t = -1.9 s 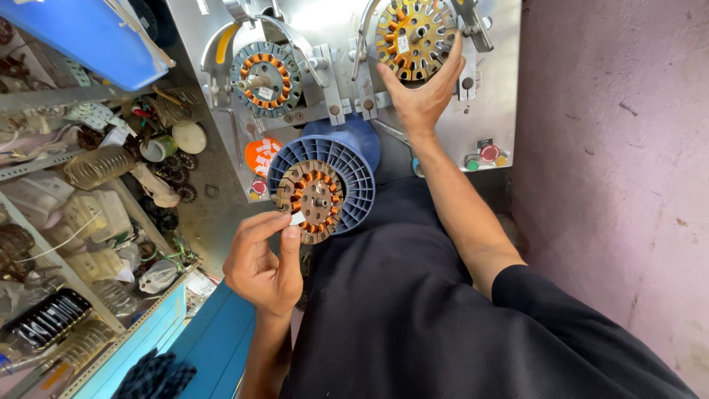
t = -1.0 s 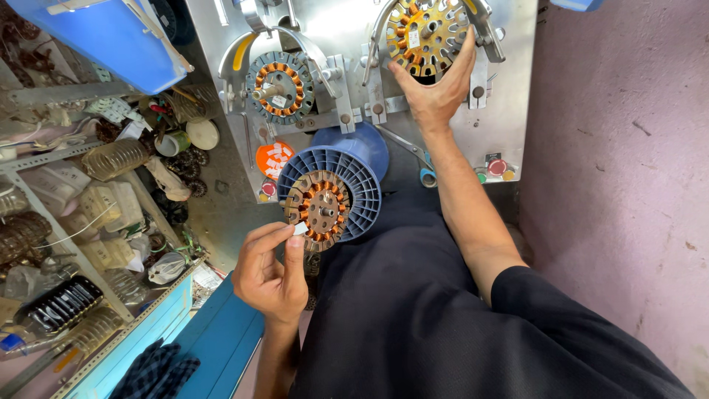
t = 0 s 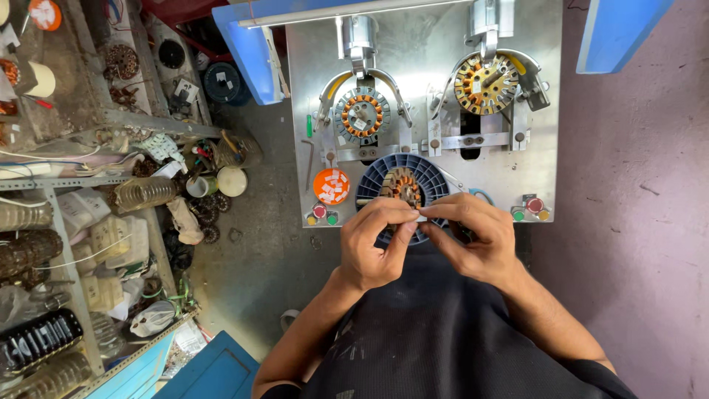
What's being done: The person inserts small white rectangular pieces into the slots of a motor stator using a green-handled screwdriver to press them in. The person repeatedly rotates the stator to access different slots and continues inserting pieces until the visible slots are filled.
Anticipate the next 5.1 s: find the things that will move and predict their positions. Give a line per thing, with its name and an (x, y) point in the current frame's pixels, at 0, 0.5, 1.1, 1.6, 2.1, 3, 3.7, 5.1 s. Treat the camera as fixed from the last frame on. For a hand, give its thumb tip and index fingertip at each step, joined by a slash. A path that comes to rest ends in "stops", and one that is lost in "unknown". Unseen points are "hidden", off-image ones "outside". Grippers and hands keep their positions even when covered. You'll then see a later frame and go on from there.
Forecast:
brown motor stator with copper windings: (401, 186) (401, 186) (402, 212) stops
green-handled screwdriver: (465, 231) (431, 239) (445, 249) (440, 243) hidden hidden (452, 210) (454, 208)
small white rectangular piece: (421, 217) (398, 215) (413, 221) (410, 215) (404, 213) hidden hidden hidden
left hand: (412, 218)/(411, 213) (393, 215)/(391, 211) (392, 219)/(407, 188) (405, 225)/(409, 196) (400, 216)/(404, 195) (402, 209)/(409, 189) (399, 215)/(406, 188) (402, 229)/(404, 197)
right hand: (426, 224)/(428, 208) (404, 218)/(408, 211) (416, 223)/(420, 217) (415, 219)/(416, 215) (408, 219)/(407, 213) (406, 216)/(408, 211) (417, 212)/(414, 203) (426, 225)/(432, 213)

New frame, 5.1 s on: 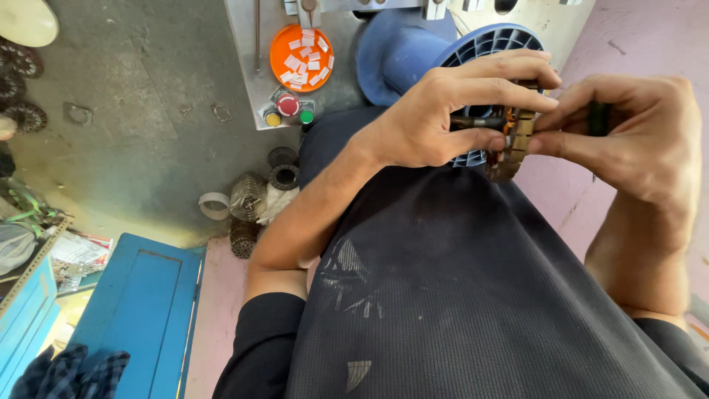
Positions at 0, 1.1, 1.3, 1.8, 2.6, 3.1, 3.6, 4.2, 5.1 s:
brown motor stator with copper windings: (516, 129) (619, 201) (637, 214) (693, 230) (633, 182) (630, 170) (650, 179) (638, 164) (671, 190)
green-handled screwdriver: (597, 120) (594, 118) (596, 123) (611, 156) (557, 204) (587, 160) (577, 147) (617, 118) (632, 136)
left hand: (502, 150)/(540, 107) (501, 169)/(574, 64) (502, 167)/(585, 85) (511, 179)/(603, 84) (506, 131)/(546, 95) (499, 133)/(544, 97) (505, 124)/(559, 88) (507, 121)/(547, 93) (303, 52)/(303, 36)
right hand: (530, 139)/(543, 122) (636, 113)/(644, 98) (600, 126)/(635, 104) (582, 149)/(666, 154) (536, 167)/(573, 225) (562, 154)/(621, 184) (553, 136)/(618, 150) (579, 113)/(672, 91) (595, 124)/outside

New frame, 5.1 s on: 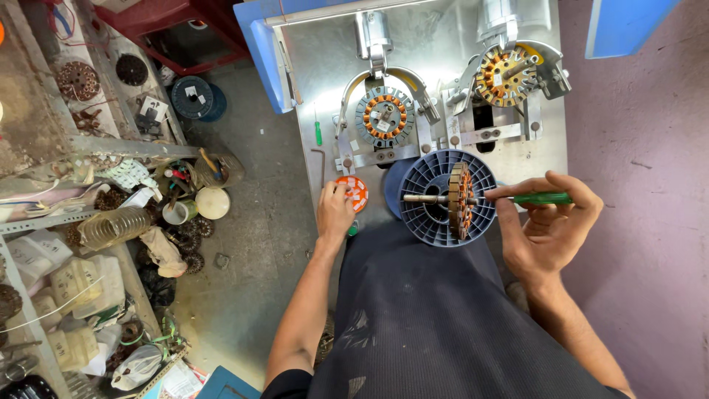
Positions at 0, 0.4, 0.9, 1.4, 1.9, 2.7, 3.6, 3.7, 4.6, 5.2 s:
brown motor stator with copper windings: (461, 201) (461, 201) (461, 201) (461, 201) (461, 201) (455, 200) (445, 195) (445, 195) (428, 192) (449, 188)
green-handled screwdriver: (521, 198) (523, 201) (510, 213) (497, 226) (501, 236) (509, 239) (493, 229) (497, 221) (511, 204) (520, 186)
small white rectangular piece: hidden hidden (379, 193) (456, 212) (461, 222) (474, 213) (464, 210) hidden hidden hidden
left hand: (349, 197)/(349, 188) (354, 193)/(351, 190) (386, 192)/(379, 183) (447, 222)/(449, 210) (453, 225)/(450, 218) (453, 216)/(473, 186) (456, 213)/(467, 194) (457, 213)/(468, 194) (450, 215)/(459, 187) (434, 217)/(443, 166)
right hand: (503, 197)/(551, 178) (508, 201)/(553, 178) (468, 216)/(458, 202) (458, 221)/(463, 205) (463, 226)/(470, 216) (477, 216)/(484, 213) (472, 213)/(472, 211) (471, 209)/(472, 207) (476, 217)/(483, 205) (520, 151)/(521, 141)

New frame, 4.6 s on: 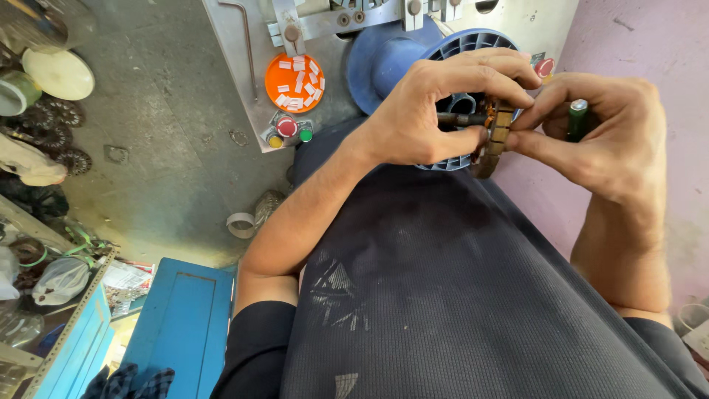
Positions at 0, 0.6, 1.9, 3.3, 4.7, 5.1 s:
brown motor stator with copper windings: (495, 129) (499, 123) (496, 115) (499, 118) (481, 124) (481, 121)
green-handled screwdriver: (575, 124) (539, 67) hidden (609, 17) (519, 151) (557, 152)
left hand: (484, 138)/(518, 102) (479, 155)/(494, 60) (493, 78)/(452, 27) (484, 191)/(524, 32) (470, 131)/(499, 99) (469, 127)/(501, 99)
right hand: (513, 136)/(530, 121) (558, 13)/outside unknown

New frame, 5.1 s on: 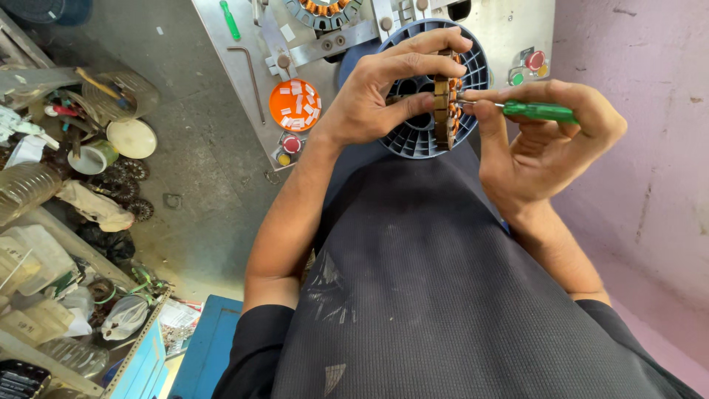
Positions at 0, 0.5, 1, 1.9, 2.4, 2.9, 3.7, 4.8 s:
brown motor stator with copper windings: (448, 100) (445, 96) (444, 84) (444, 84) (444, 84) (445, 94) (446, 101) (445, 101)
green-handled screwdriver: (514, 109) (527, 100) (537, 92) (508, 121) (491, 137) (504, 129) (493, 144) (495, 114)
small white rectangular piece: hidden hidden hidden (442, 122) (451, 129) (458, 102) (461, 108) (450, 106)
left hand: (439, 109)/(457, 73) (432, 102)/(440, 61) (280, 94)/(281, 87) (433, 125)/(433, 115) (447, 131)/(445, 125) (426, 110)/(452, 61) (443, 117)/(461, 78) (440, 105)/(457, 71)
right hand: (482, 101)/(560, 87) (460, 101)/(478, 103) (532, 95)/(567, 76) (451, 127)/(459, 111) (456, 126)/(463, 118) (463, 108)/(474, 96) (461, 109)/(472, 107) (456, 101)/(460, 99)

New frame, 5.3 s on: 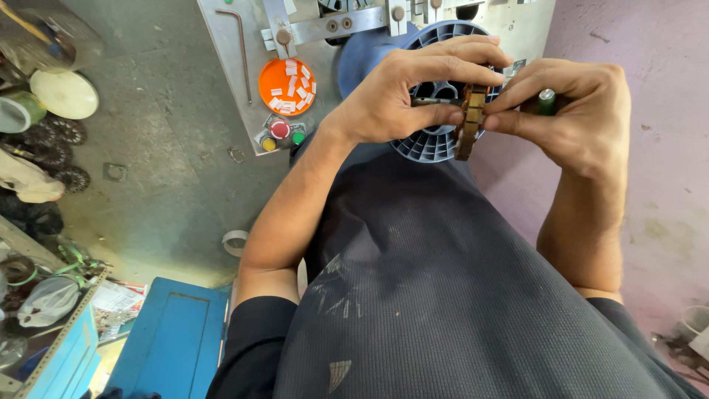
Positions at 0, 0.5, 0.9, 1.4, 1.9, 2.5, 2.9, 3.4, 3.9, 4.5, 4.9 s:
brown motor stator with copper windings: (473, 111) (473, 111) (476, 108) (462, 106) (456, 107) (457, 110) (464, 109) (466, 111) (473, 97) stops
green-handled screwdriver: (541, 104) (559, 101) (533, 110) (542, 131) (499, 162) (496, 150) (580, 141) (529, 92) (624, 114) (582, 123) (518, 157)
left hand: (462, 127)/(495, 79) (463, 125)/(494, 82) (464, 121)/(492, 77) (466, 158)/(488, 85) (448, 118)/(466, 84) (450, 122)/(470, 90) (454, 118)/(480, 85) (455, 117)/(476, 90) (371, 47)/(368, 30) (282, 74)/(280, 58) (324, 71)/(325, 64)
right hand: (486, 120)/(501, 105) (493, 114)/(509, 103) (512, 104)/(539, 73) (534, 125)/(587, 122) (478, 146)/(532, 173) (479, 123)/(507, 161) (538, 116)/(595, 136) (499, 100)/(551, 80) (588, 105)/(669, 98) (556, 123)/(617, 94) (501, 147)/(500, 123)

